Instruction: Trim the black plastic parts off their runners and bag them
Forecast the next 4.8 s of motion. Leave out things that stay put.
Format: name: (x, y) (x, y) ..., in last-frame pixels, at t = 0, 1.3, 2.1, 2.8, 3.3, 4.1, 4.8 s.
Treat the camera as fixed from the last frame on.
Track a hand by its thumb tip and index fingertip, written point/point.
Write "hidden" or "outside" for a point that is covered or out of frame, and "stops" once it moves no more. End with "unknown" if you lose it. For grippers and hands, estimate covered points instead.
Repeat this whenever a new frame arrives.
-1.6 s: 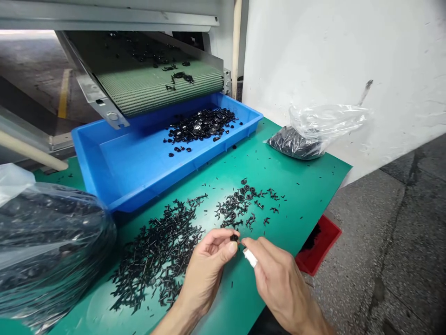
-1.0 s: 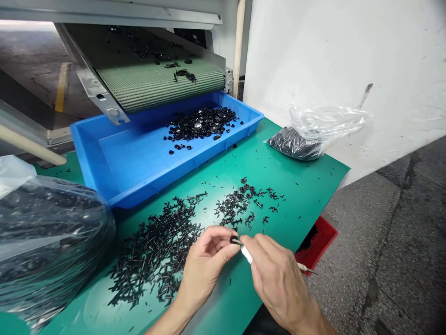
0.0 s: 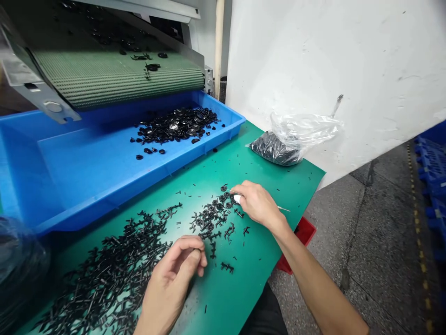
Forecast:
slim trimming knife: (259, 200) (242, 267) (250, 195) (234, 248) (248, 259) (245, 269) (255, 212)
round black plastic part: (231, 195) (204, 249) hidden hidden hidden hidden hidden
round black plastic part: hidden hidden (222, 188) (197, 246) (204, 244) (204, 246) hidden
left hand: (201, 249)/(203, 251) (205, 250)/(205, 244) (193, 240)/(197, 239) (193, 241)/(201, 244) (200, 245)/(204, 239) (204, 251)/(203, 241) (193, 240)/(196, 243)
right hand: (245, 195)/(232, 193) (220, 258)/(209, 259) (235, 187)/(224, 184) (214, 239)/(199, 255) (234, 249)/(214, 231) (221, 257)/(210, 250) (241, 203)/(230, 201)

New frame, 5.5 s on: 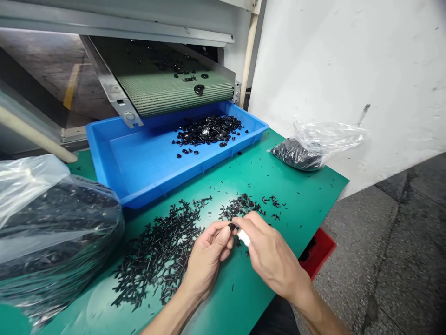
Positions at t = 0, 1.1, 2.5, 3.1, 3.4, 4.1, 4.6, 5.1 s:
slim trimming knife: (265, 244) (276, 235) (269, 247) (268, 258) (267, 253) (278, 256) (279, 260) (267, 256)
round black plastic part: hidden hidden (233, 230) (237, 238) (239, 234) (238, 234) (238, 237) (235, 233)
left hand: (230, 227)/(234, 229) (229, 227)/(233, 230) (232, 229)/(232, 229) (236, 236)/(233, 235) (237, 236)/(237, 228) (238, 234)/(238, 227) (243, 240)/(238, 235) (238, 234)/(236, 232)
right hand: (251, 236)/(230, 224) (264, 220)/(255, 228) (260, 240)/(236, 225) (253, 245)/(230, 230) (251, 238)/(236, 233) (264, 250)/(246, 238) (259, 250)/(244, 240) (252, 247)/(249, 260)

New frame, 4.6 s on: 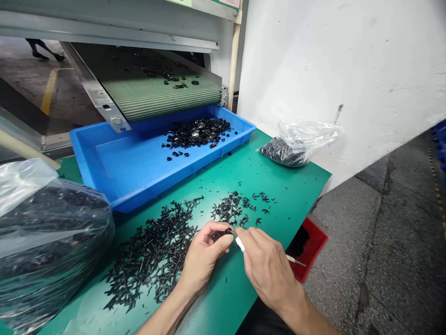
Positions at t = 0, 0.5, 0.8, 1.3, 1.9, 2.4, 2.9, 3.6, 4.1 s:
slim trimming knife: (266, 248) (256, 247) (265, 203) (259, 206) (259, 233) (256, 234) (257, 231) (266, 251) (267, 254)
round black plastic part: hidden hidden hidden (239, 201) (225, 225) (228, 227) (229, 226) (228, 230) (229, 232)
left hand: (232, 233)/(228, 230) (228, 228)/(226, 228) (219, 224)/(220, 229) (213, 218)/(218, 236) (224, 225)/(231, 232) (225, 225)/(230, 229) (231, 229)/(232, 227) (230, 233)/(224, 231) (228, 233)/(225, 230)
right hand: (248, 242)/(234, 234) (242, 240)/(239, 252) (250, 196)/(239, 194) (246, 204)/(236, 208) (242, 228)/(227, 223) (244, 226)/(222, 228) (245, 226)/(227, 228) (251, 245)/(234, 239) (247, 245)/(234, 233)

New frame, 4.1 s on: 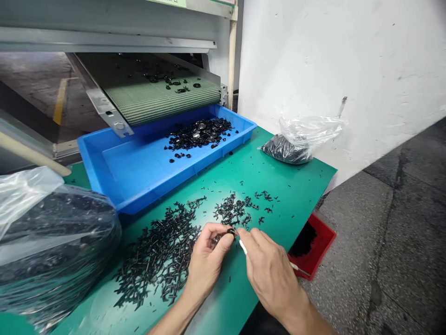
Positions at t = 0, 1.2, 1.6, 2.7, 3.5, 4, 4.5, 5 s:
slim trimming knife: (269, 253) (286, 211) (275, 209) (256, 197) (262, 246) (260, 246) (256, 252) (262, 237)
left hand: (230, 233)/(227, 230) (209, 213)/(212, 226) (155, 227)/(164, 229) unknown
right hand: (249, 244)/(236, 233) (271, 195)/(265, 191) (262, 202)/(253, 197) (233, 198)/(232, 194) (247, 241)/(232, 237) (243, 244)/(233, 250) (238, 244)/(230, 250) (247, 229)/(242, 237)

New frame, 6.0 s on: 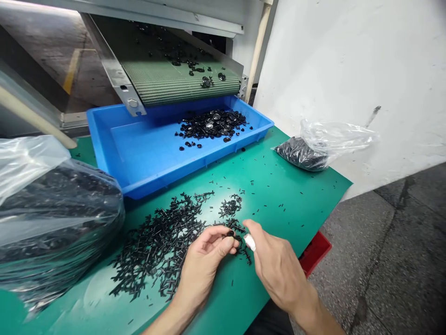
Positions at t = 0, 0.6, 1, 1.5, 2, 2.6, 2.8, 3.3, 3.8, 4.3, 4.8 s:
slim trimming knife: (273, 253) (271, 252) (270, 226) (264, 219) (267, 241) (276, 249) (274, 261) (274, 257) (266, 264) (262, 212) (262, 242)
round black plastic part: hidden hidden hidden (234, 210) (232, 234) (234, 234) (231, 233) (233, 236) (232, 238) hidden hidden
round black plastic part: hidden hidden hidden hidden hidden hidden hidden hidden hidden (234, 202) (230, 233)
left hand: (232, 236)/(229, 230) (235, 242)/(234, 235) (230, 236)/(232, 238) (219, 225)/(231, 230) (227, 230)/(232, 234) (232, 235)/(232, 230) (234, 237)/(228, 236) (236, 241)/(230, 244) (234, 238)/(232, 238) (223, 231)/(229, 232) (227, 229)/(232, 228)
right hand: (255, 239)/(239, 229) (250, 247)/(240, 252) (256, 217)/(246, 220) (249, 212)/(234, 214) (249, 235)/(231, 241) (261, 238)/(240, 220) (258, 247)/(243, 237) (250, 247)/(238, 243) (247, 248)/(239, 256) (248, 205)/(233, 199) (248, 236)/(223, 235)

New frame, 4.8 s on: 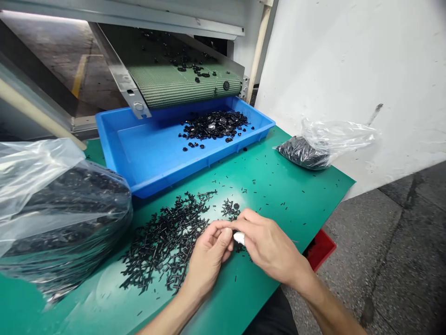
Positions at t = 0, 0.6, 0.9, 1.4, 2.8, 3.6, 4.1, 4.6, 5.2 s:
slim trimming knife: (263, 238) (270, 255) (263, 256) (266, 222) (271, 260) (268, 224) (260, 211) (260, 215) (271, 254)
round black plastic part: (236, 206) (236, 206) (236, 206) (236, 206) (235, 231) hidden hidden hidden hidden
round black plastic part: hidden hidden hidden hidden hidden hidden hidden (231, 208) (231, 232)
right hand: (250, 233)/(226, 232) (249, 244)/(238, 244) (245, 244)/(235, 245) (252, 212)/(240, 209) (252, 246)/(241, 249) (250, 212)/(241, 215) (241, 203)/(235, 207) (242, 210)/(231, 213) (252, 244)/(242, 246)

